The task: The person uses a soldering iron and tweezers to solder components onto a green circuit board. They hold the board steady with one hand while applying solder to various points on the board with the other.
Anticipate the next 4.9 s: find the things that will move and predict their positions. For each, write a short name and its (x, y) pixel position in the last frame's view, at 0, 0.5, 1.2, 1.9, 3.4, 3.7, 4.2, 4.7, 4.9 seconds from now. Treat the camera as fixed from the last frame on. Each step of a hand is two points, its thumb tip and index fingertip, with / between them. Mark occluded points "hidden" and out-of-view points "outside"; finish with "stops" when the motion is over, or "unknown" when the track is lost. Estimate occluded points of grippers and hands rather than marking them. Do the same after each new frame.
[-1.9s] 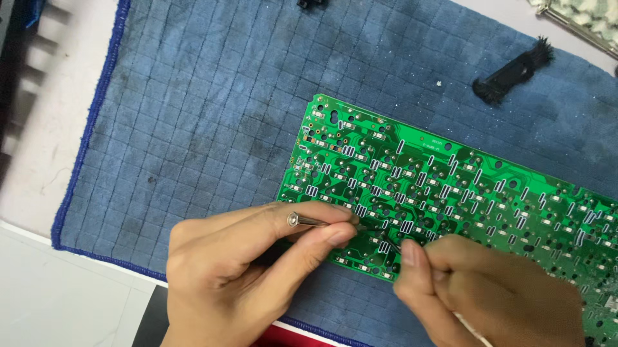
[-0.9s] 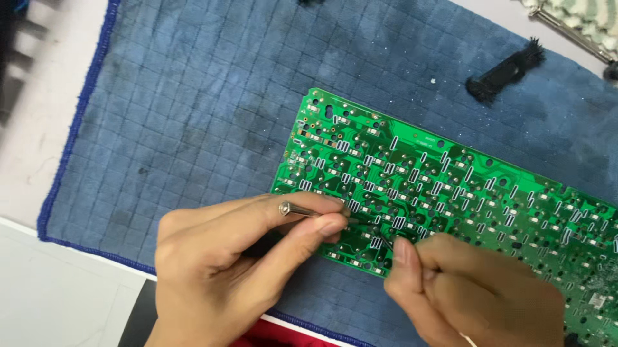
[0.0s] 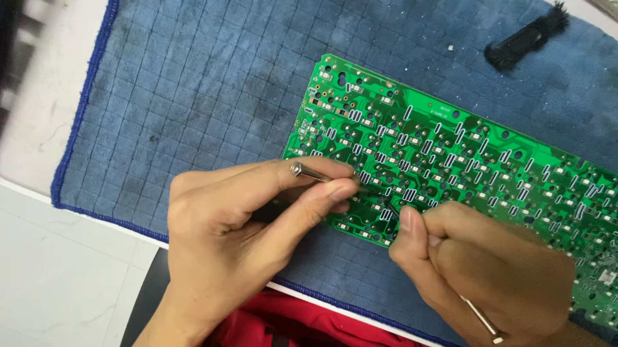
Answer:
small silver precision screwdriver: (327, 179) (328, 181) (324, 179) (323, 181) (294, 202) (293, 197) (294, 196) (297, 193) (302, 193)
silver precision screwdriver with dark tip: (448, 280) (452, 281) (452, 281) (452, 266) (452, 278) (446, 273) (434, 274) stops
left hand: (342, 188)/(347, 184) (348, 191)/(347, 184) (344, 189)/(345, 179) (340, 191)/(343, 186) (315, 212)/(312, 207) (310, 205)/(310, 200) (314, 205)/(311, 197) (318, 203)/(317, 194) (323, 201)/(320, 194)
right hand: (406, 226)/(432, 255) (414, 223)/(447, 266) (412, 228)/(435, 261) (411, 214)/(433, 257) (387, 232)/(441, 273) (382, 225)/(441, 270) (375, 229)/(420, 262) (375, 232)/(439, 268) (376, 231)/(436, 267)

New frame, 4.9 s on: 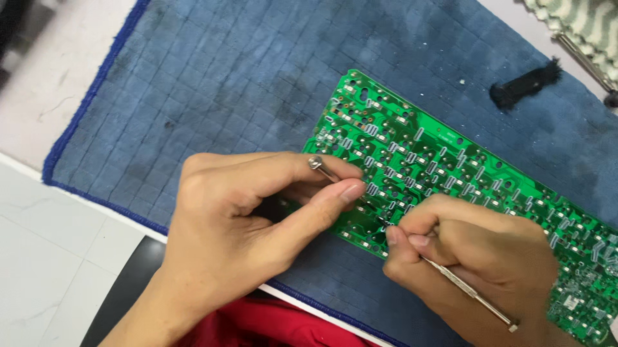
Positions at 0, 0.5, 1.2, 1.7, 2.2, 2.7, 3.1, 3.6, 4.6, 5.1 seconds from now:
small silver precision screwdriver: (338, 181) (342, 180) hidden hidden hidden outside (388, 310) (445, 216) (406, 158) (403, 152)
silver precision screwdriver with dark tip: (447, 274) (458, 278) outside outside outside outside outside outside (472, 289) (455, 282)
small black bristle brush: (524, 85) (524, 85) (524, 85) (524, 85) (463, 209) (471, 169) (532, 95) (522, 73) stops
right hand: (386, 234)/(445, 267) (395, 236)/(459, 270) (568, 179)/outside (567, 134)/outside (518, 312)/outside (521, 279)/outside outside (585, 271)/(600, 241) (418, 243)/(467, 281) (416, 230)/(453, 269)

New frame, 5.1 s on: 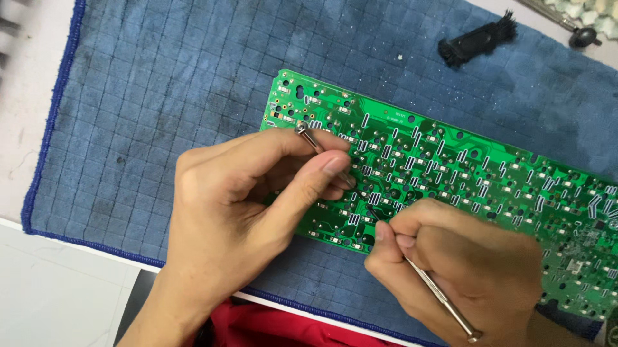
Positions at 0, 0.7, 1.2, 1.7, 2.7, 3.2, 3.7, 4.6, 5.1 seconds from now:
silver precision screwdriver with dark tip: (422, 274) (423, 275) (423, 273) (424, 271) (421, 270) (420, 270) (421, 272) (419, 272) (440, 282)
right hand: (381, 225)/(417, 260) (383, 224)/(418, 261) (374, 224)/(427, 263) (378, 225)/(431, 264) (378, 226)/(424, 261) (379, 222)/(425, 262) (379, 223)/(424, 261) (380, 223)/(423, 264) (394, 228)/(431, 267)

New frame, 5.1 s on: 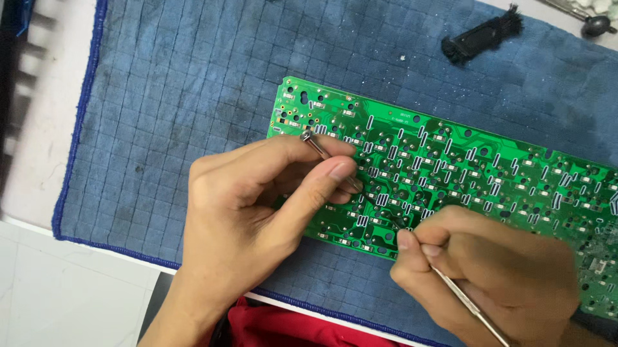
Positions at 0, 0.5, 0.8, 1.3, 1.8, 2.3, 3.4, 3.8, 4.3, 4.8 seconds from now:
small silver precision screwdriver: (332, 161) (330, 161) (331, 160) (331, 160) (331, 160) (332, 158) (334, 158) (336, 157) (359, 179) (335, 199)
silver precision screwdriver with dark tip: (451, 284) (437, 278) (442, 281) (444, 279) (443, 280) (440, 277) (443, 282) (438, 280) outside outside
small black bristle brush: (481, 38) (481, 38) (481, 38) (481, 38) (481, 38) (481, 38) (481, 38) (481, 38) (481, 38) (522, 95)
left hand: (347, 168)/(346, 170) (344, 166)/(336, 177) (344, 166)/(340, 176) (344, 166)/(338, 178) (344, 166)/(338, 178) (345, 163)/(338, 178) (344, 162)/(337, 176) (348, 161)/(340, 175) (372, 192)/(371, 201) (348, 207)/(351, 181)
right hand: (403, 230)/(441, 269) (397, 229)/(439, 266) (398, 232)/(447, 269) (393, 231)/(450, 273) (401, 230)/(436, 262) (399, 230)/(438, 264) (398, 230)/(453, 266) (398, 225)/(446, 266) outside/(589, 130) (545, 122)/outside

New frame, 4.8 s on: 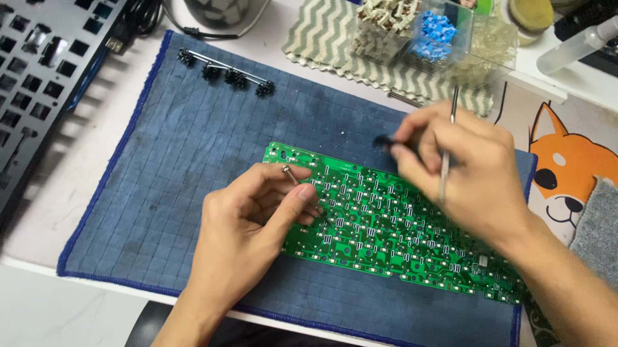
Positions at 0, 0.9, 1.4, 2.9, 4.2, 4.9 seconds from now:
small silver precision screwdriver: (302, 190) (295, 191) (300, 191) (284, 215) (280, 216) (274, 215)
silver precision screwdriver with dark tip: (447, 147) (413, 228) (432, 158) (386, 231) (378, 263) (370, 264)
small black bristle brush: (396, 146) (368, 214) (384, 157) (372, 137) stops
left hand: (309, 192)/(310, 181) (304, 194)/(308, 189) (306, 191)/(308, 181) (293, 219)/(287, 218) (286, 217)/(283, 217) (281, 213)/(282, 214)
right hand: (397, 153)/(436, 172) (351, 226)/(409, 240) (376, 161)/(430, 183) (351, 236)/(361, 230) (341, 255)/(352, 252) (339, 252)/(352, 257)

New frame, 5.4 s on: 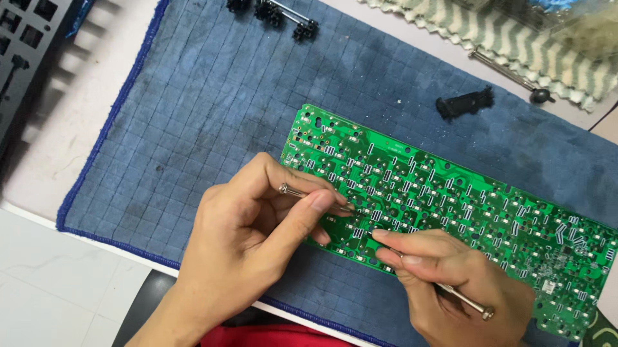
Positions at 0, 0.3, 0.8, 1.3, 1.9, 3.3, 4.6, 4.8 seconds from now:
small silver precision screwdriver: (316, 199) (314, 194) (314, 194) (313, 197) (316, 200) (324, 207) (354, 231) (352, 231)
silver precision screwdriver with dark tip: (430, 277) (429, 272) (425, 269) (446, 269) (440, 273) (563, 257) (453, 297) (439, 300)
left hand: (325, 200)/(324, 201) (324, 192)/(322, 193) (323, 193)/(322, 191) (324, 195)/(321, 196) (326, 204)/(318, 203) (336, 210)/(330, 211) (366, 237)/(357, 231) (363, 236)/(357, 229)
right hand: (391, 260)/(409, 257) (385, 250)/(406, 260) (376, 250)/(404, 263) (395, 250)/(421, 260) (392, 251)/(413, 260) (498, 235)/(536, 243) (409, 260)/(457, 287) (407, 262)/(451, 295)

